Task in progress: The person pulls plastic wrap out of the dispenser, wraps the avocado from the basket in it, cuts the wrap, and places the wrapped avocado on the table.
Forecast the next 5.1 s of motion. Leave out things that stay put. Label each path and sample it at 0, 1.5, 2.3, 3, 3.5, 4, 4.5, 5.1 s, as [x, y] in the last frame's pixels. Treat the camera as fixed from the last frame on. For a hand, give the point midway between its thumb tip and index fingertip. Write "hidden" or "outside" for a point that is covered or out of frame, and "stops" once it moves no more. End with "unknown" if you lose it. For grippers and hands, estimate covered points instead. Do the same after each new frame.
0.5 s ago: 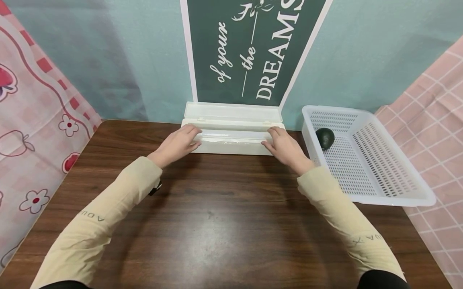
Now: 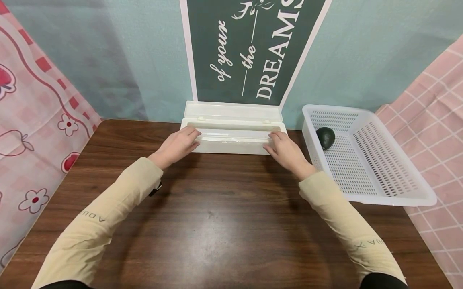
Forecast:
right hand: [273, 141] [277, 140] [281, 137] [282, 137] [283, 138] stops

